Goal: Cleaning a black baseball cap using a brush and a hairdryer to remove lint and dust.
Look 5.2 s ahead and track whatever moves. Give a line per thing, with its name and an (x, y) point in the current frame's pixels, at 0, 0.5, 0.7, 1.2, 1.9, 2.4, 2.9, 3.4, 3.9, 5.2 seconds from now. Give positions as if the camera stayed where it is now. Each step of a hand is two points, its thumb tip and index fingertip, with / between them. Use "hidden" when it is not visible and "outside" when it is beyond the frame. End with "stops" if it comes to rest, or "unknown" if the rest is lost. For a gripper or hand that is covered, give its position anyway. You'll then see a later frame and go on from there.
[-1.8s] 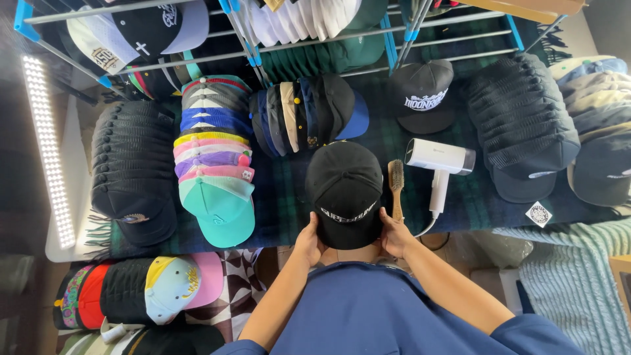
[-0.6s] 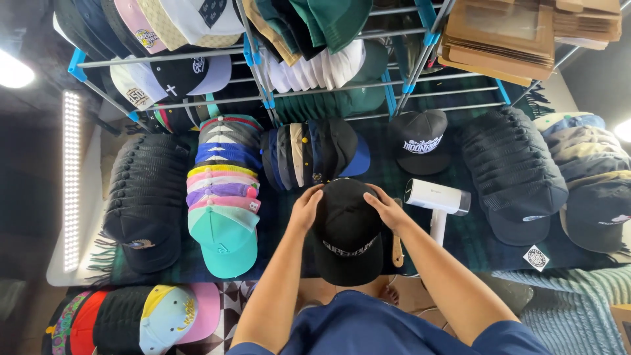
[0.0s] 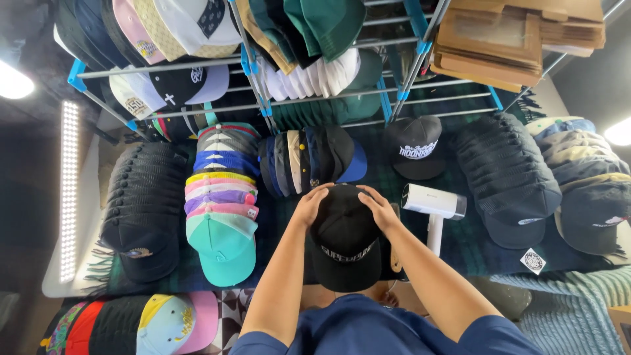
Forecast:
wooden-handled brush: (395, 248) (395, 248) (395, 248) (395, 248) (395, 248) (395, 248) (395, 248) (386, 222) (417, 230) (329, 188)
left hand: (330, 187)/(335, 182) (306, 209)/(315, 202) (305, 212)/(314, 203) (305, 224)/(311, 218) (317, 253)/(330, 256) (320, 267)/(326, 275) (314, 258)/(312, 251) (354, 235)/(320, 206) (364, 235)/(336, 200) (346, 243)/(303, 226)
right hand: (353, 191)/(354, 184) (378, 206)/(368, 198) (377, 207)/(368, 198) (383, 222)/(379, 212) (377, 247)/(373, 249) (373, 263)/(370, 258) (396, 245)/(406, 240) (385, 253)/(397, 249) (421, 281)/(426, 256) (369, 188)/(374, 188)

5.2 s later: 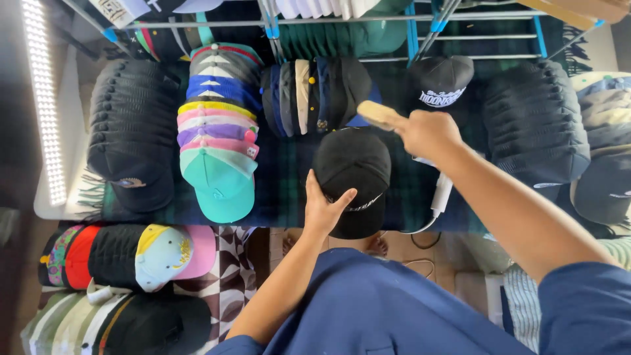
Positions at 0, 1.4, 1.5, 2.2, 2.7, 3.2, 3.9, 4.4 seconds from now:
black baseball cap with white Superpump lettering: (353, 179) (358, 174) (356, 176) (352, 176) (352, 174) (357, 200) (352, 181) (351, 176)
wooden-handled brush: (382, 116) (309, 117) (329, 107) (405, 155) (409, 160) (345, 111) (337, 130) (309, 135)
left hand: (356, 188)/(310, 166) (325, 202)/(321, 202) (325, 203)/(321, 203) (331, 201)/(328, 198) (315, 190)/(312, 183) (346, 155)/(332, 125) (311, 144)/(313, 130) (296, 153)/(299, 142)
right hand: (390, 129)/(396, 131) (341, 116)/(333, 114) (365, 115)/(357, 109) (400, 187)/(404, 173) (413, 186)/(413, 173) (356, 153)/(347, 149) (366, 134)/(361, 122) (368, 135)/(361, 122)

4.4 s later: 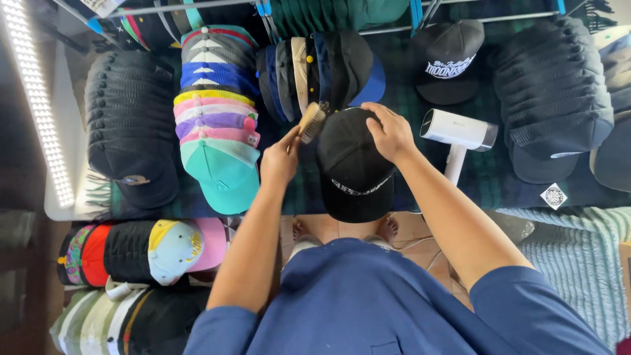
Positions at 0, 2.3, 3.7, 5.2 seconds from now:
black baseball cap with white Superpump lettering: (355, 164) (364, 178) (362, 174) (360, 172)
wooden-handled brush: (309, 124) (405, 220) (345, 228) (314, 182)
left hand: (297, 143)/(300, 132) (397, 245)/(400, 232) (352, 253)/(346, 243) (319, 199)/(308, 189)
right hand: (371, 119)/(363, 106) (346, 137)/(332, 126) (344, 140)/(331, 127) (342, 133)/(327, 125)

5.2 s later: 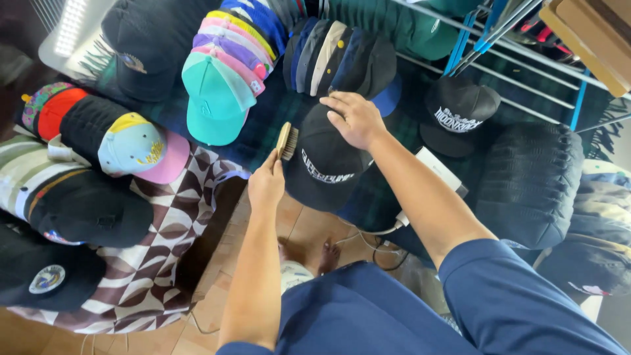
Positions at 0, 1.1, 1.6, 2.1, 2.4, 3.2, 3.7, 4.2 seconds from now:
wooden-handled brush: (285, 144) (360, 193) (374, 181) (362, 202) (300, 185) (278, 142) (306, 106) (289, 128)
left hand: (280, 159)/(277, 148) (341, 220)/(361, 205) (373, 203)/(383, 183) (345, 222)/(360, 204) (306, 219)/(295, 195) (281, 168)/(274, 152) (296, 133)/(294, 117) (285, 156)/(280, 139)

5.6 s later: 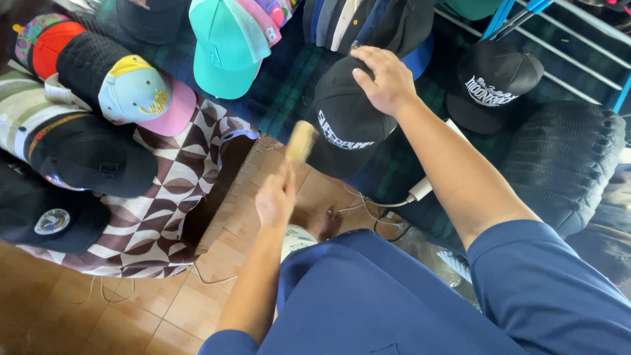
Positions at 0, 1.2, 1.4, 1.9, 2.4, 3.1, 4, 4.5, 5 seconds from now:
black baseball cap with white Superpump lettering: (348, 117) (365, 114) (365, 114) (362, 106) (361, 122) (360, 97) (349, 60) (341, 59) (339, 59)
wooden-handled brush: (300, 145) (332, 92) (408, 112) (405, 150) (416, 111) (436, 39) (326, 60) (308, 81) (347, 32)
left hand: (289, 176)/(288, 161) (315, 128)/(319, 111) (380, 131)/(384, 124) (414, 136)/(410, 129) (426, 66)/(423, 79) (399, 25)/(417, 25) (300, 81)/(310, 63) (288, 104)/(295, 85) (317, 47)/(327, 38)
right hand: (358, 70)/(353, 54) (398, 171)/(393, 164) (377, 164)/(375, 158) (366, 165)/(365, 163) (366, 167)/(361, 167) (377, 163)/(392, 158) (384, 67)/(395, 54) stops

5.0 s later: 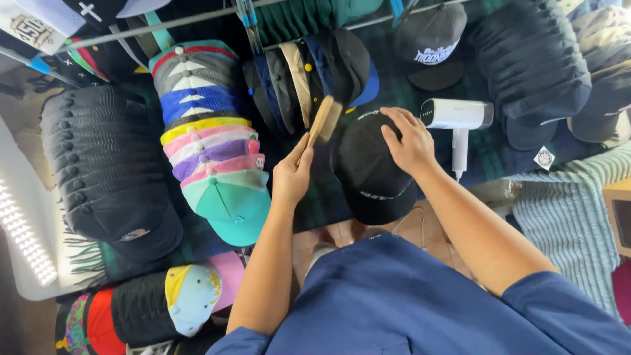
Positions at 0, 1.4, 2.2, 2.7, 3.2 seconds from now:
black baseball cap with white Superpump lettering: (373, 168) (393, 185) (388, 184) stops
wooden-handled brush: (322, 122) (451, 214) (359, 222) (455, 205) (418, 204)
left hand: (312, 152)/(309, 137) (449, 239)/(439, 227) (375, 244)/(364, 240) (460, 230)/(450, 221) (418, 231)/(415, 221)
right hand: (385, 127)/(382, 110) (368, 141)/(353, 131) stops

